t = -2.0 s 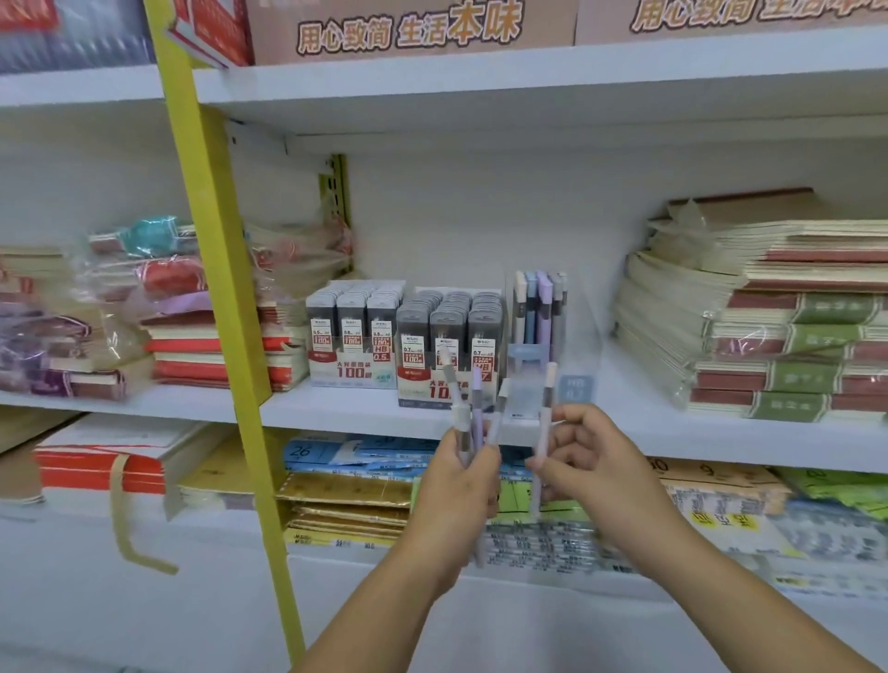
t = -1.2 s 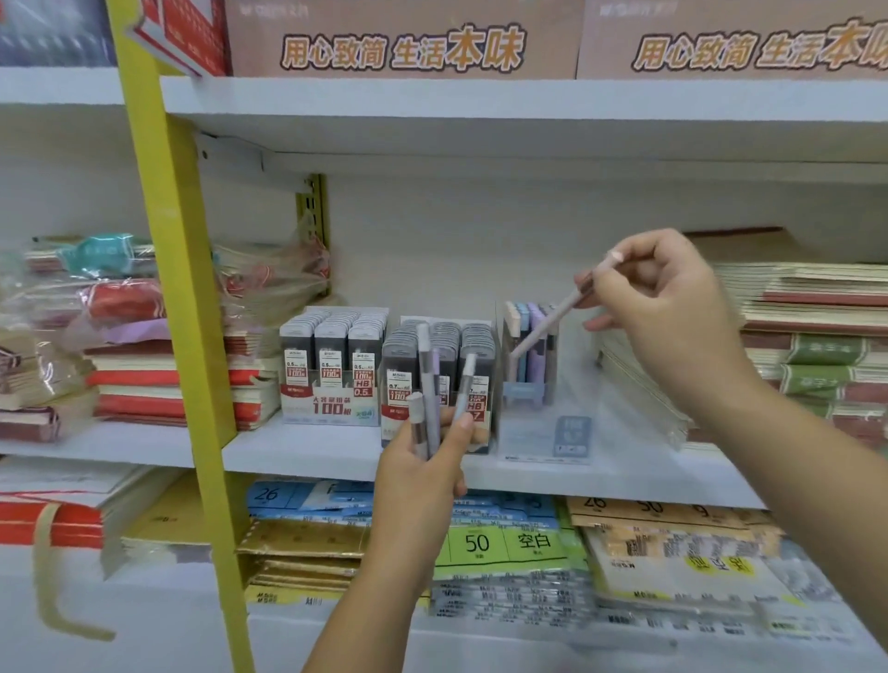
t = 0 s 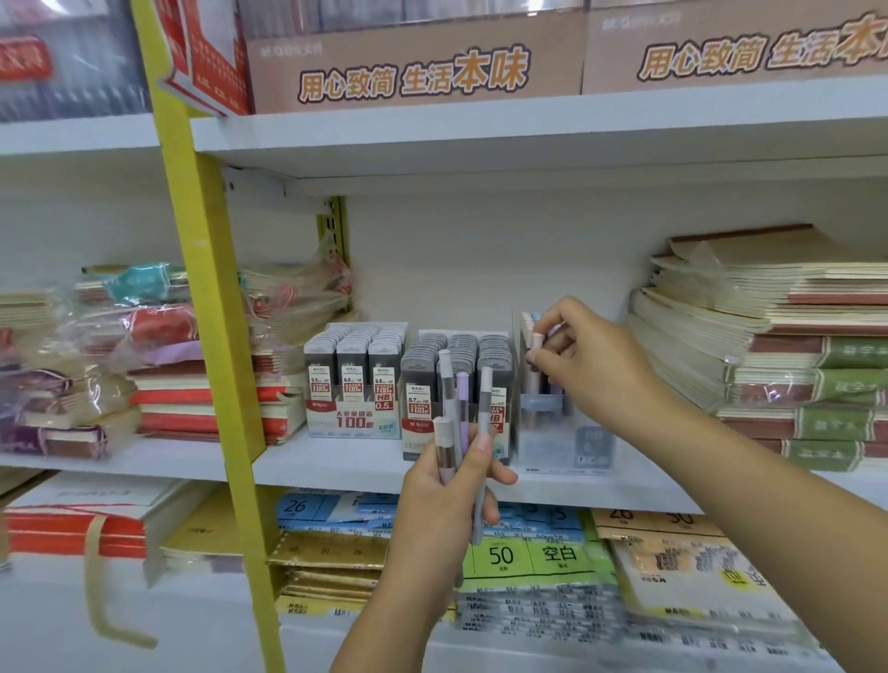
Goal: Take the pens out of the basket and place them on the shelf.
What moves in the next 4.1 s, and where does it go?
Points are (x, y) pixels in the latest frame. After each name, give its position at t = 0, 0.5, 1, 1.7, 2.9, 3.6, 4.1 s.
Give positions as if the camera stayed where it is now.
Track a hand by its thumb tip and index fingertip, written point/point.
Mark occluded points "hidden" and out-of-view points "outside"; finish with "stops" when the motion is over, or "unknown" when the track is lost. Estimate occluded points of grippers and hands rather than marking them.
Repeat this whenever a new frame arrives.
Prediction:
grey pen: (483, 430) (526, 441) (596, 349) (589, 350) hidden hidden hidden
purple pen: (463, 416) (504, 419) (489, 395) (508, 402) (577, 359) (568, 367) hidden
grey pen: (450, 402) (494, 392) (474, 381) (494, 388) (503, 383) (494, 391) (526, 393)
grey pen: (445, 455) (479, 451) (463, 426) (484, 436) (483, 432) (482, 438) (507, 438)
left hand: (486, 432)/(491, 434) (524, 431)/(526, 435) (497, 405)/(513, 401) (508, 414)/(533, 416) (524, 414)/(542, 413) (504, 415)/(528, 411) (541, 425)/(562, 441)
right hand: (530, 348)/(536, 334) (538, 379)/(531, 351) (593, 319)/(595, 301) (584, 322)/(585, 307) (597, 302)/(596, 284) (554, 338)/(569, 311) (520, 380)/(514, 340)

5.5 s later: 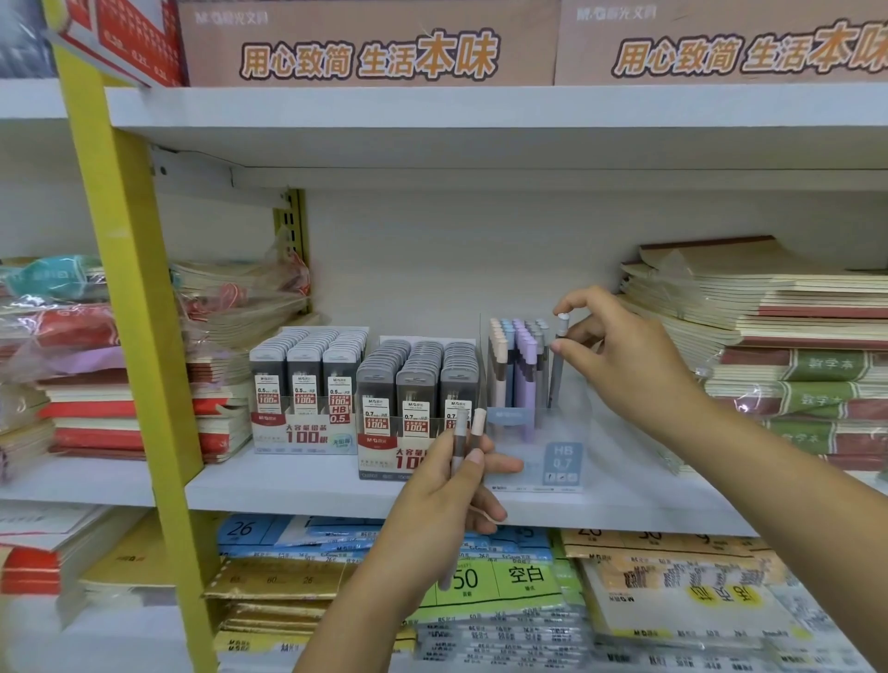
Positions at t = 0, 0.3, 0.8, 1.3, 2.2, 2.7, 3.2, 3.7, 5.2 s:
pale pink pen: (476, 441) (475, 438) (495, 425) (569, 351) (519, 366) (503, 390) (502, 377) (502, 377) hidden
grey pen: (459, 447) (459, 445) (472, 437) (462, 434) (453, 440) (452, 441) (525, 388) (563, 364) hidden
left hand: (474, 448)/(495, 451) (476, 444)/(500, 439) (497, 431)/(528, 429) (475, 431)/(500, 434) (466, 442)/(490, 445) (466, 440)/(492, 443) (516, 431)/(515, 408) (502, 464)/(494, 398) outside
right hand: (550, 343)/(556, 319) (540, 349)/(546, 325) (495, 400)/(481, 383) (574, 310)/(569, 299) (516, 331)/(510, 324) (493, 364)/(498, 352) (584, 320)/(584, 322) (565, 330)/(571, 324) outside

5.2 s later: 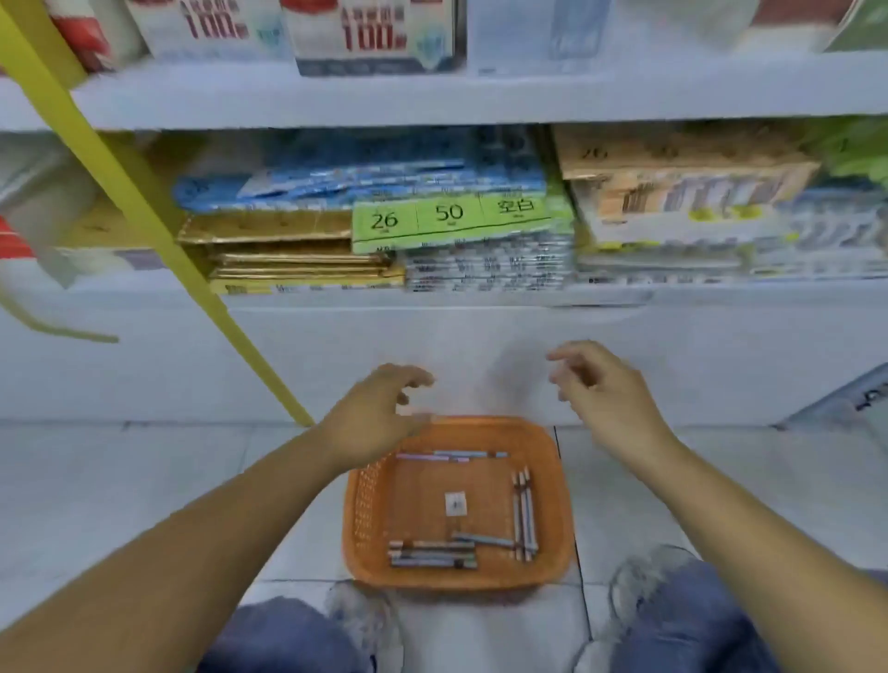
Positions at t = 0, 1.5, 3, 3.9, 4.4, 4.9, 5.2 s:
grey pen: hidden hidden (555, 99) outside outside outside outside
left hand: (432, 411)/(431, 376) (424, 547)/(427, 536) (522, 163)/(537, 152) outside/(467, 23) outside/(471, 4) outside outside
right hand: (555, 365)/(542, 360) (500, 509)/(508, 496) (517, 107)/(495, 147) outside outside outside outside

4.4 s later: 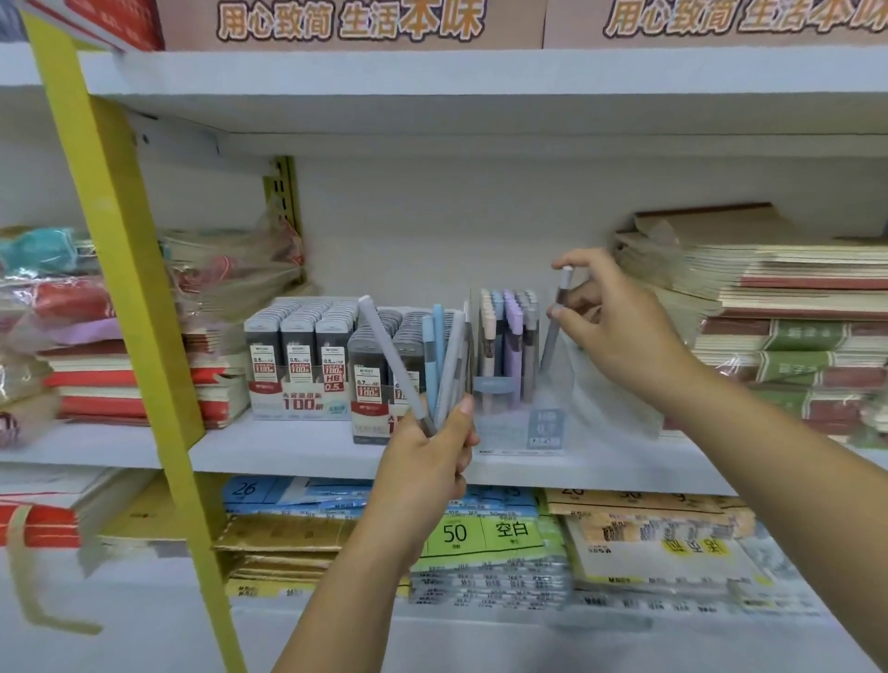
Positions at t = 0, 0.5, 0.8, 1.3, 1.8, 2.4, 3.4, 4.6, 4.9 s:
grey pen: (555, 319) (548, 337) (530, 351) hidden hidden hidden hidden hidden hidden
grey pen: hidden (474, 355) (479, 350) (572, 295) (539, 348) hidden hidden hidden hidden
grey pen: hidden hidden (466, 378) (472, 370) (469, 379) (511, 388) (554, 339) hidden hidden
light blue pen: (440, 354) (450, 359) (447, 357) (457, 342) (452, 355) (478, 360) (462, 362) (547, 340) (543, 319)
light blue pen: (429, 368) (439, 371) (437, 368) (443, 356) (439, 366) hidden hidden (468, 386) (461, 370)
grey pen: (395, 364) (400, 367) (390, 372) (407, 346) (397, 355) (419, 356) (408, 361) (413, 361) (400, 355)
left hand: (467, 395)/(473, 433) (478, 397)/(491, 422) (480, 407)/(492, 403) (467, 393)/(479, 414) (466, 400)/(482, 425) (488, 404)/(507, 413) (464, 403)/(486, 395) (480, 403)/(505, 398) (474, 387)/(505, 391)
right hand: (549, 309)/(550, 266) (538, 327)/(539, 283) (550, 314)/(550, 284) (587, 253)/(600, 216) (532, 327)/(537, 288) (534, 322)/(535, 299) (559, 306)/(553, 287) (570, 298)/(582, 260) (573, 280)/(592, 255)

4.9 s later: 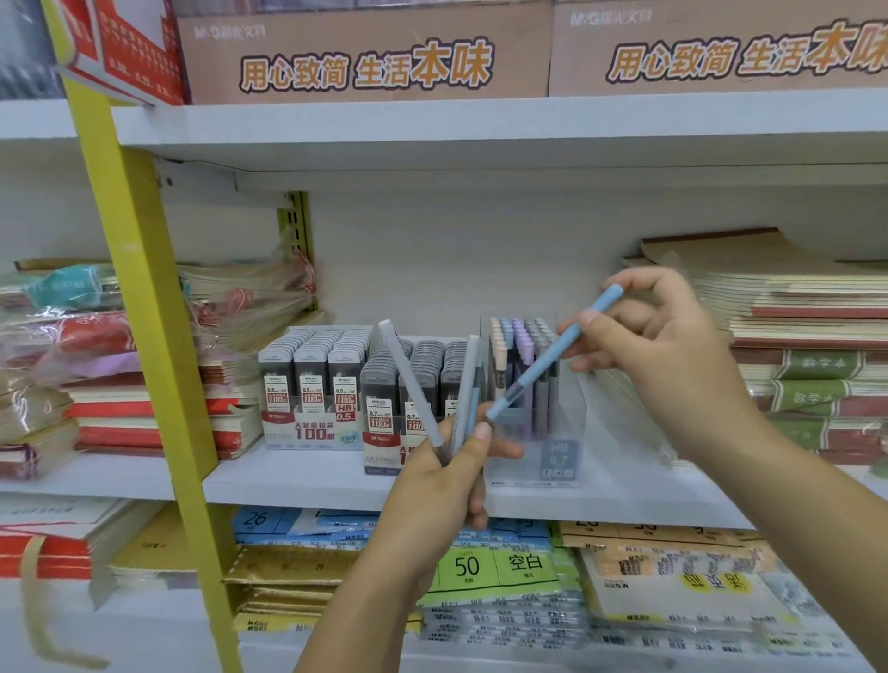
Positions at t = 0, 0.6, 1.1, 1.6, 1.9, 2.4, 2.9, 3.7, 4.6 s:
light blue pen: (554, 352) (555, 458) (518, 349) (511, 364) (511, 370) hidden hidden hidden hidden
light blue pen: (473, 402) (454, 400) (440, 398) (439, 398) (439, 395) (504, 370) (514, 376) hidden hidden
grey pen: (412, 389) (388, 379) (387, 384) (385, 388) (379, 387) (405, 387) (454, 410) (497, 411) (594, 391)
grey pen: (465, 393) (442, 394) (431, 398) (429, 398) (428, 398) (457, 399) (432, 401) (458, 403) (462, 372)
left hand: (486, 420)/(517, 424) (455, 424)/(478, 448) (442, 425)/(463, 425) (442, 425)/(464, 420) (441, 425)/(466, 417) (475, 435)/(502, 431) (451, 434)/(457, 449) (464, 446)/(489, 449) (465, 411)/(474, 443)
right hand: (583, 314)/(601, 291) (521, 434)/(488, 379) (521, 331)/(515, 294) (509, 333)/(504, 308) (512, 337)/(505, 335) (524, 322)/(527, 295) (512, 359)/(507, 335) (501, 387)/(497, 360) (579, 379)/(584, 294)

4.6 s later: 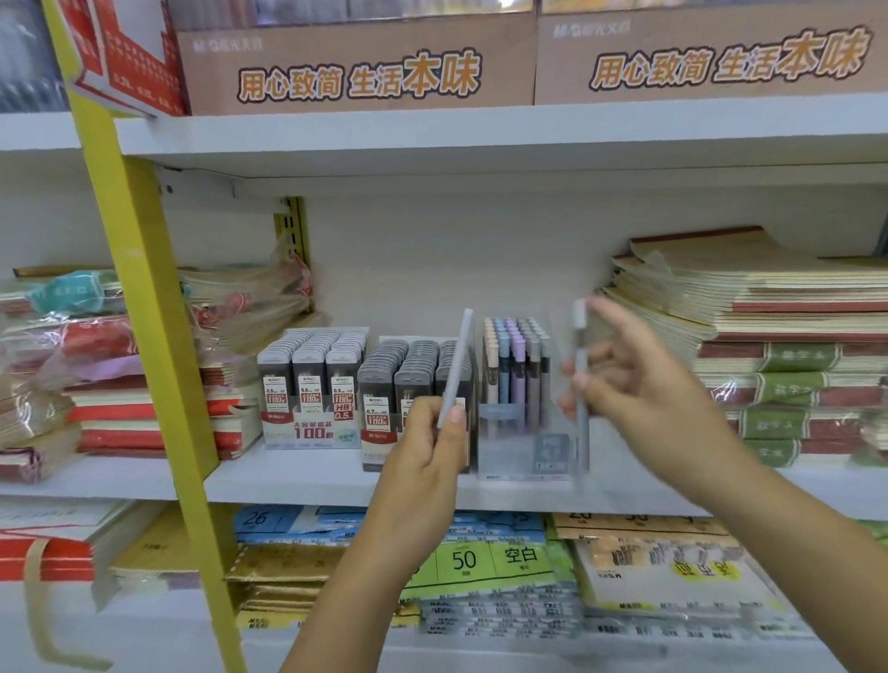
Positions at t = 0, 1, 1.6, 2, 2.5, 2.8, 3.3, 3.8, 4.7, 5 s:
grey pen: (581, 384) (550, 374) hidden hidden hidden hidden hidden hidden hidden hidden
grey pen: (455, 369) (487, 393) (476, 429) (501, 432) (574, 325) (552, 374) (556, 372) (551, 394) hidden hidden
left hand: (458, 406)/(467, 437) (459, 420)/(485, 419) (478, 431)/(500, 417) (479, 423)/(486, 411) (506, 440)/(502, 384) (503, 446)/(499, 392) (506, 449)/(500, 391) (493, 473)/(495, 410) outside outside
right hand: (568, 374)/(571, 292) (540, 371)/(540, 314) (517, 416)/(502, 388) (517, 453)/(500, 421) (565, 327)/(592, 261) (545, 374)/(558, 321) (549, 373)/(557, 315) (558, 396)/(568, 340) outside outside

